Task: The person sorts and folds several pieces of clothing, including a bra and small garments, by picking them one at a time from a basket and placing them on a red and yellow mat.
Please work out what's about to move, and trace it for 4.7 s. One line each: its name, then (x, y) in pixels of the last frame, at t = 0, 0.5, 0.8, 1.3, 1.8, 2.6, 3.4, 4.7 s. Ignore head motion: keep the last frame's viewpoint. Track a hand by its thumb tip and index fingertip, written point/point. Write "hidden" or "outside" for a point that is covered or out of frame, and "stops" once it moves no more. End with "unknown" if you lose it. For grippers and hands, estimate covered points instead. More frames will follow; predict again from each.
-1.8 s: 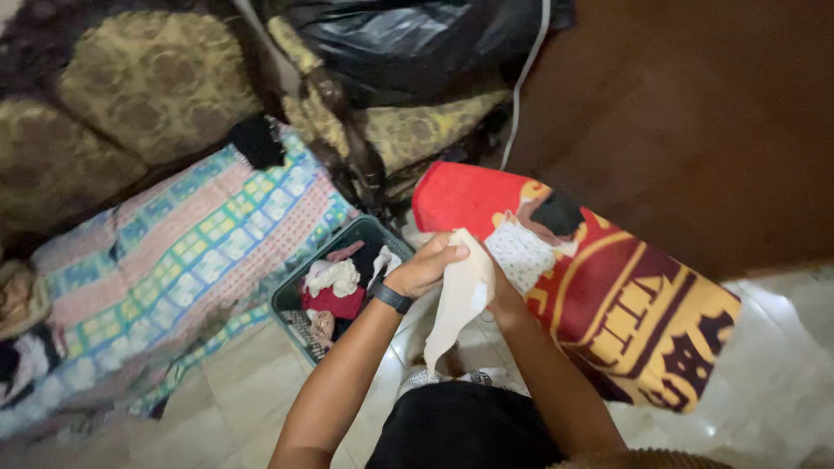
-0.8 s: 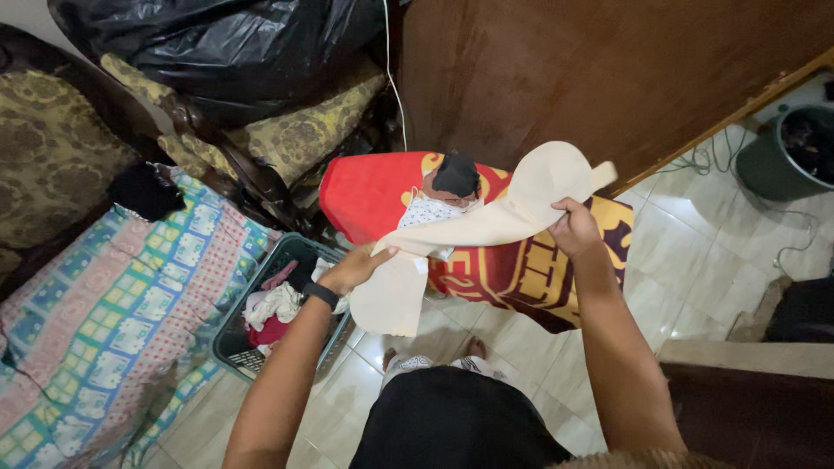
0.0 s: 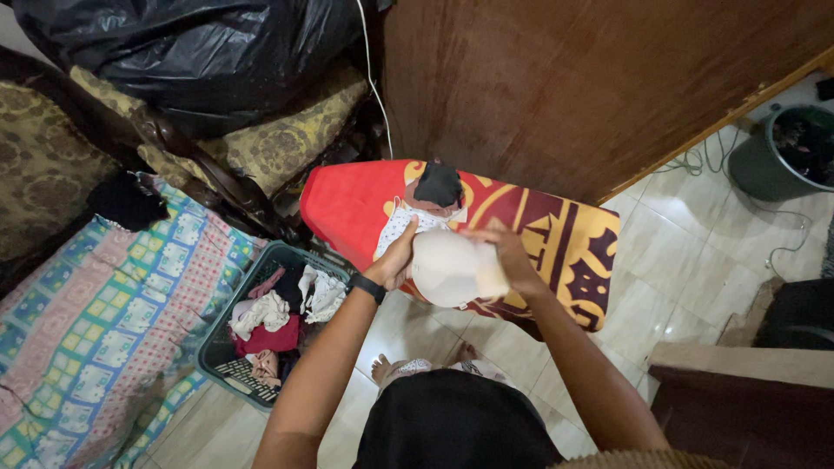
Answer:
cream bra: (452, 267) (453, 247) (453, 245) (458, 240) (469, 238) (457, 225) (442, 254) (466, 272)
left hand: (420, 226)/(442, 237) (443, 231)/(441, 210) (445, 229)/(436, 205) (427, 212)/(428, 197) (434, 246)/(413, 203) (442, 226)/(446, 245) (438, 235)/(435, 218) (461, 283)/(460, 267)
right hand: (480, 251)/(465, 232) (481, 233)/(478, 216) (457, 253)/(459, 225) (482, 230)/(473, 228) (523, 207)/(522, 210) (438, 245)/(445, 240) (466, 236)/(460, 234) (469, 214)/(472, 205)

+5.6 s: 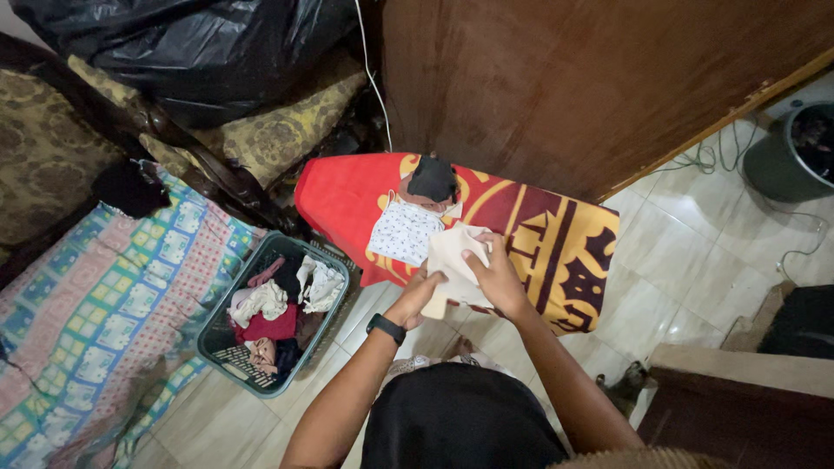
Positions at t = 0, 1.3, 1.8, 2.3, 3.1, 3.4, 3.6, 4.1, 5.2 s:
cream bra: (457, 261) (417, 216) (379, 171) (389, 172) (374, 171) stops
stack of folded black and pink underwear: (430, 182) (430, 182) (427, 173) (432, 177) (433, 183) (432, 183) (434, 178) (436, 175) (225, 316)
left hand: (447, 277)/(447, 256) (404, 228)/(406, 218) (365, 178)/(373, 174) (379, 184)/(382, 184) (421, 185)/(417, 174) (422, 190)/(417, 178) (425, 181)/(419, 173) (405, 169)/(405, 163) (206, 325)/(191, 319)
right hand: (467, 253)/(479, 240) (435, 227)/(460, 196) (430, 174)/(444, 165) (434, 171)/(455, 169) (430, 181)/(437, 180) (429, 182)/(438, 174) (435, 176)/(443, 167) (449, 172)/(440, 163) (219, 310)/(218, 301)

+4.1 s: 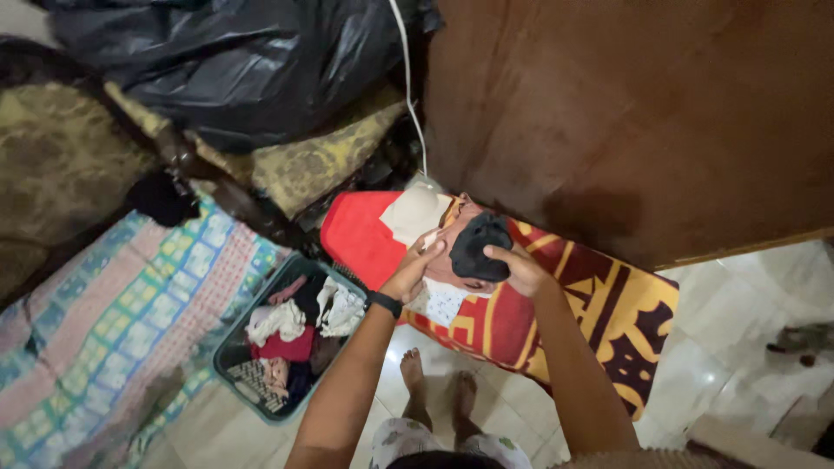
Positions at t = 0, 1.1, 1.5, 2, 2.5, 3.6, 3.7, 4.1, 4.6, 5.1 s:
stack of folded black and pink underwear: (474, 250) (237, 388) (148, 436) (94, 448) (82, 405) (59, 327) (64, 322) (65, 305) (27, 281) (44, 284)
left hand: (441, 242)/(440, 230) (217, 396)/(203, 381) (127, 451)/(111, 437) (66, 468)/(59, 458) (63, 424)/(61, 417) (49, 341)/(45, 334) (52, 337)/(50, 333) (65, 323)/(51, 325) (25, 302)/(6, 301) (76, 295)/(37, 294)
right hand: (488, 251)/(479, 236) (231, 385)/(232, 368) (137, 436)/(148, 399) (83, 441)/(98, 411) (62, 404)/(77, 384) (36, 322)/(69, 304) (41, 317)/(73, 295) (52, 304)/(65, 274) (25, 281)/(20, 254) (30, 286)/(11, 265)

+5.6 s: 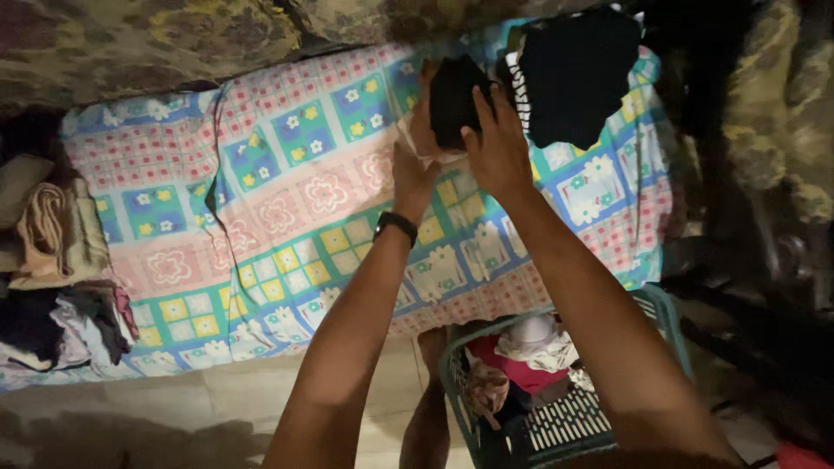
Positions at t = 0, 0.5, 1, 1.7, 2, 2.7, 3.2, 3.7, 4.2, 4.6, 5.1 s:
stack of folded black and pink underwear: (452, 107) (444, 86) stops
left hand: (438, 158)/(404, 134) (435, 200)/(427, 182) (457, 291)/(449, 263) outside/(437, 461) outside outside outside outside outside outside (471, 422)/(464, 407)
right hand: (467, 131)/(479, 88) (497, 171)/(509, 136) (533, 270)/(544, 231) outside/(590, 444) outside outside outside outside outside/(603, 466) (552, 463)/(543, 443) (501, 406)/(499, 395)

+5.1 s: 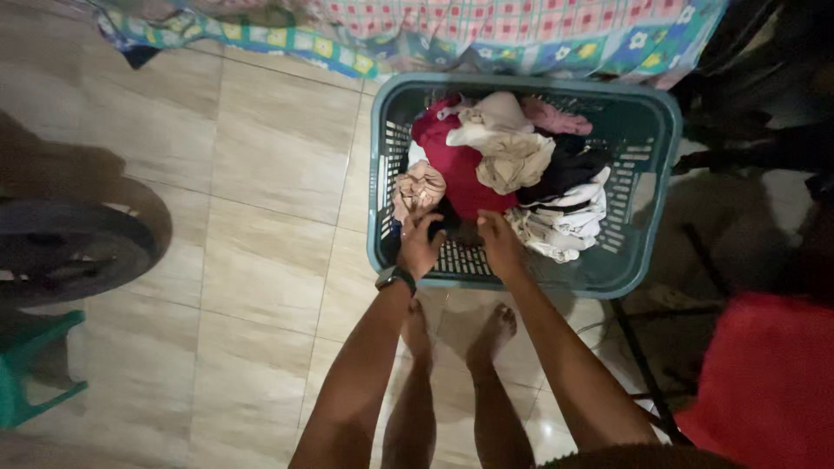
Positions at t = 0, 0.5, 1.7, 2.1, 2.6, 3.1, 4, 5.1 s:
left hand: (443, 235)/(438, 219) (442, 207)/(435, 186) outside outside unknown
right hand: (480, 222)/(479, 215) (473, 191)/(471, 186) outside outside unknown

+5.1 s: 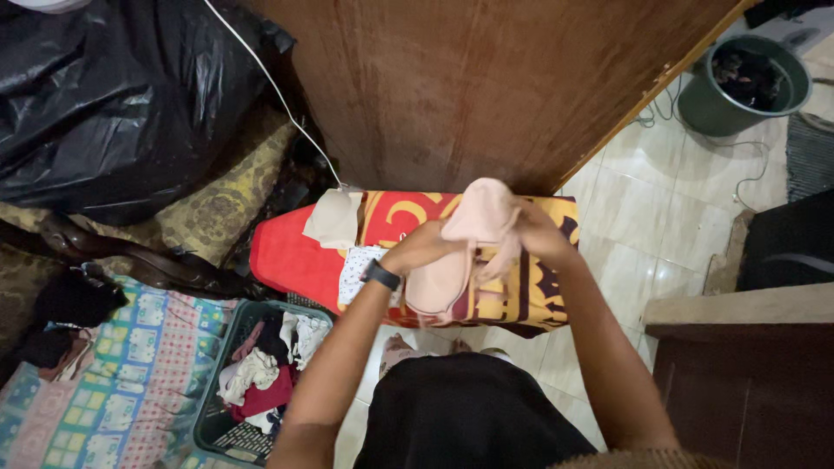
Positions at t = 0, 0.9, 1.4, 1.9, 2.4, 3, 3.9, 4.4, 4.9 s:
peach-pink bra: (465, 244) (457, 222) (435, 207) (457, 213) (443, 248) (382, 248) (348, 226) (327, 208) (326, 219)
left hand: (465, 235)/(463, 226) (444, 214)/(453, 210) (414, 191)/(427, 183) (421, 200)/(443, 197) (419, 225)/(435, 224) (346, 232)/(359, 225) (340, 233)/(352, 230) (302, 210)/(308, 215) (303, 223)/(303, 229)
right hand: (501, 221)/(491, 207) (473, 276)/(451, 256) (463, 315)/(447, 275) (483, 243)/(442, 256) (462, 224)/(446, 224) (430, 222)/(410, 221) (369, 204)/(359, 199) (350, 199)/(350, 200) (343, 207)/(352, 203)

